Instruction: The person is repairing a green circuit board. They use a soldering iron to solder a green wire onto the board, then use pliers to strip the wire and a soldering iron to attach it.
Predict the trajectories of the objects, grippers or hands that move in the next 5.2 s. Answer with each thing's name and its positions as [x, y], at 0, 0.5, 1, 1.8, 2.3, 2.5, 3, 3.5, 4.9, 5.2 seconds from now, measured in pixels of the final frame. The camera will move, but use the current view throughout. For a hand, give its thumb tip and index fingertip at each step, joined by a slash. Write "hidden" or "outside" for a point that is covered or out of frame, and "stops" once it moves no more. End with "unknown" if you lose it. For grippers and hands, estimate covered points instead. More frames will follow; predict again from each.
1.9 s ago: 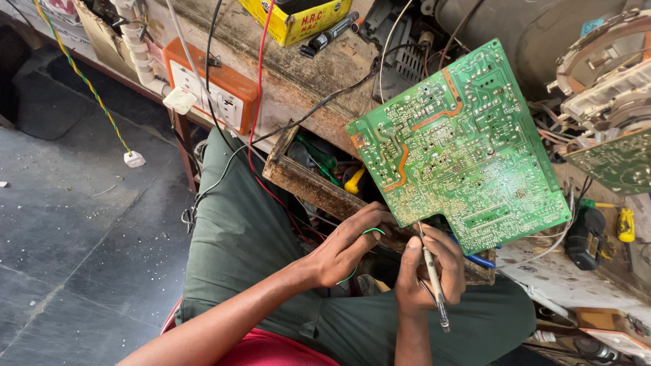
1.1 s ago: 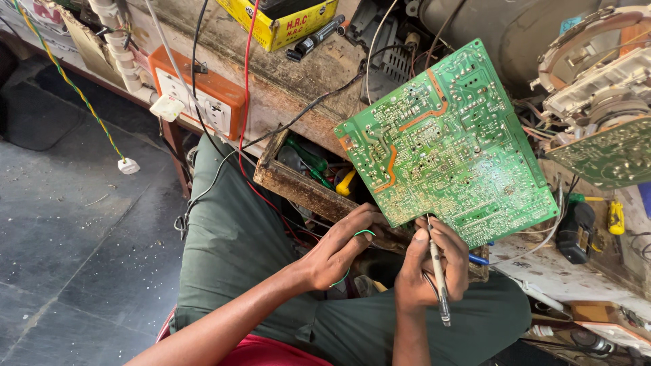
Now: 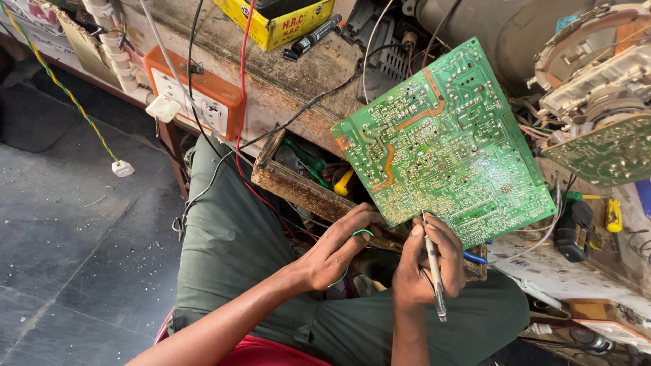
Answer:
pen-shaped soldering iron: [433, 267] [433, 268] [437, 291] [367, 300] [371, 324] [373, 333] [377, 356] [419, 360] [489, 272] [482, 269]
short green wire: [354, 236] [354, 235] [359, 230] [339, 180] [129, 57] [168, 75] [354, 232] [372, 325] [247, 299] [249, 298]
left hand: [366, 240]/[384, 227] [365, 239]/[385, 227] [368, 230]/[384, 222] [343, 186]/[351, 189] [152, 60]/[184, 63] [190, 75]/[218, 84] [365, 251]/[363, 250] [380, 347]/[353, 347] [251, 318]/[250, 301] [254, 315]/[251, 299]
right hand: [421, 225]/[428, 224] [421, 227]/[429, 225] [423, 252]/[434, 247] [360, 284]/[358, 276] unknown

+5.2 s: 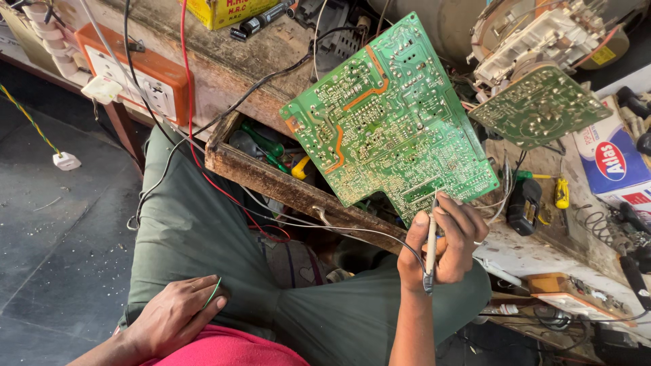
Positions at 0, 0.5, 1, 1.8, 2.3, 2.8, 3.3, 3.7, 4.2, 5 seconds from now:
pen-shaped soldering iron: [431, 242] [427, 242] [418, 241] [418, 238] [423, 238] [427, 236] [434, 235] [431, 233] [427, 228] [426, 227]
right hand: [424, 214]/[435, 210] [416, 213]/[427, 209] [408, 211]/[417, 205] [408, 209]/[417, 206] [414, 210]/[425, 206] [418, 208]/[429, 204] [424, 206]/[436, 204] [419, 204]/[429, 199] [416, 199]/[423, 195] [414, 198]/[423, 196]

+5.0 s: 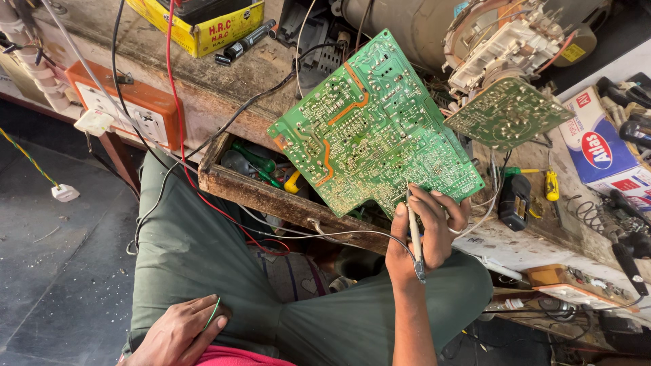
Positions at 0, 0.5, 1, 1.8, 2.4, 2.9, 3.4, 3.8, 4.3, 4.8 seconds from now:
large green circuit board: [375, 130] [375, 130] [375, 130] [369, 139] [368, 150] [366, 151] [371, 154] [386, 139] [381, 141] [379, 140]
pen-shaped soldering iron: [414, 232] [415, 232] [417, 229] [422, 227] [437, 232] [436, 238] [440, 241] [441, 254] [444, 255] [437, 247]
short green wire: [214, 312] [213, 312] [214, 312] [213, 312] [249, 282] [229, 202] [235, 211] [244, 141] [236, 154] [227, 194]
left hand: [218, 326]/[214, 311] [218, 327]/[215, 311] [217, 327]/[216, 311] [218, 326]/[216, 308] [253, 289]/[244, 308] [230, 200]/[255, 183] [234, 194]/[264, 178] [254, 144]/[278, 131] [247, 157]/[267, 131] [239, 203]/[259, 198]
right hand: [400, 204]/[408, 201] [403, 205]/[411, 201] [403, 202]/[411, 197] [403, 203]/[415, 195] [413, 212]/[426, 203] [414, 219]/[426, 207] [416, 222]/[426, 211] [417, 226]/[428, 218] [421, 222]/[435, 214] [420, 215]/[432, 209]

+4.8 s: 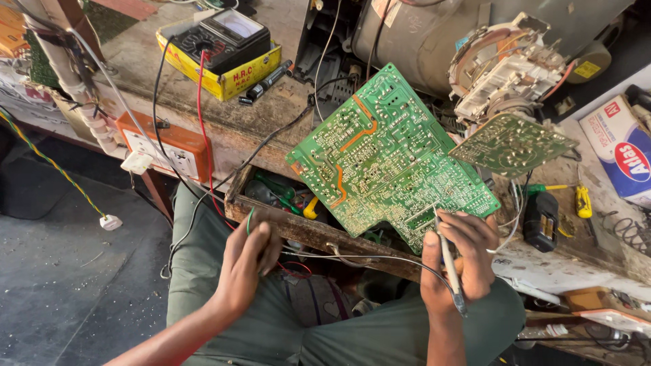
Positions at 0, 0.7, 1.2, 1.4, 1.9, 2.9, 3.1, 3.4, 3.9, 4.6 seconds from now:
pen-shaped soldering iron: [449, 262] [430, 258] [428, 257] [427, 255] [426, 255] [430, 257] [432, 256] [441, 258] [496, 286] [459, 273]
short green wire: [250, 220] [249, 334] [249, 333] [249, 332] [248, 333] [250, 331] [253, 328] [284, 308] [400, 253] [421, 259]
left hand: [261, 227]/[280, 222] [240, 345]/[239, 341] [242, 346]/[233, 343] [241, 346]/[233, 343] [244, 348]/[235, 341] [245, 342]/[239, 339] [245, 341]/[241, 333] [277, 322]/[275, 314] [395, 262]/[392, 260] [404, 251]/[405, 246]
right hand: [430, 231]/[441, 225] [416, 225]/[422, 219] [412, 226]/[418, 220] [412, 225]/[418, 220] [412, 224]/[417, 219] [413, 224]/[419, 220] [416, 225]/[422, 220] [424, 226]/[431, 222] [487, 252]/[501, 251] [442, 254]/[456, 243]

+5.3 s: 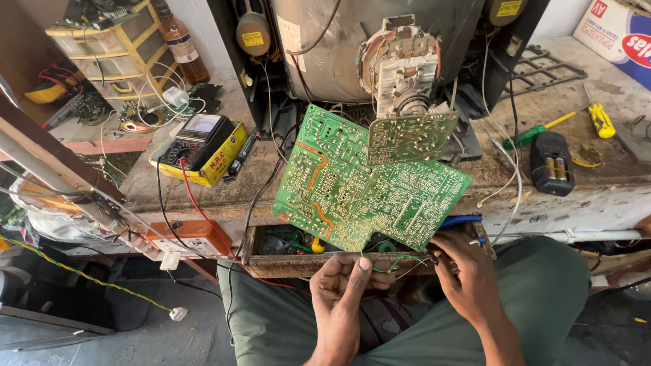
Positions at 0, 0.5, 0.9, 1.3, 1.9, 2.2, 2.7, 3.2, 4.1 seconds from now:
short green wire: [393, 266] [396, 274] [395, 273] [394, 269] [410, 262] [417, 251] [432, 230] [415, 220] [407, 210]
left hand: [364, 260]/[371, 261] [368, 265]/[373, 266] [367, 264]/[371, 266] [365, 263]/[371, 262] [386, 252]/[373, 239] [391, 247]/[388, 237] [403, 252]/[396, 245] [398, 248]/[394, 237] [393, 248]/[390, 242]
right hand: [438, 256]/[431, 238] [452, 249]/[444, 239] [449, 251]/[440, 242] [445, 253]/[442, 245] [444, 252]/[455, 238] [444, 227]/[455, 215] [460, 211]/[452, 192] [429, 193]/[430, 183] [420, 184]/[427, 179]

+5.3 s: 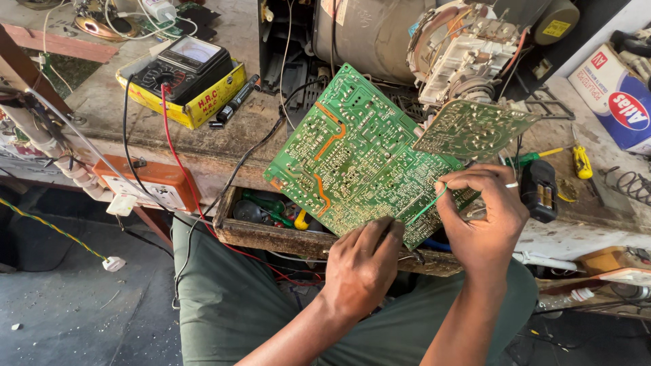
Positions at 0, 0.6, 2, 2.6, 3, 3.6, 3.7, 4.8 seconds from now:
left hand: [392, 249]/[399, 222] [391, 239]/[399, 216] [397, 232]/[406, 209] [398, 231]/[405, 207] [397, 230]/[405, 207] [400, 235]/[408, 209] [402, 234]/[409, 208] [405, 227]/[412, 209]

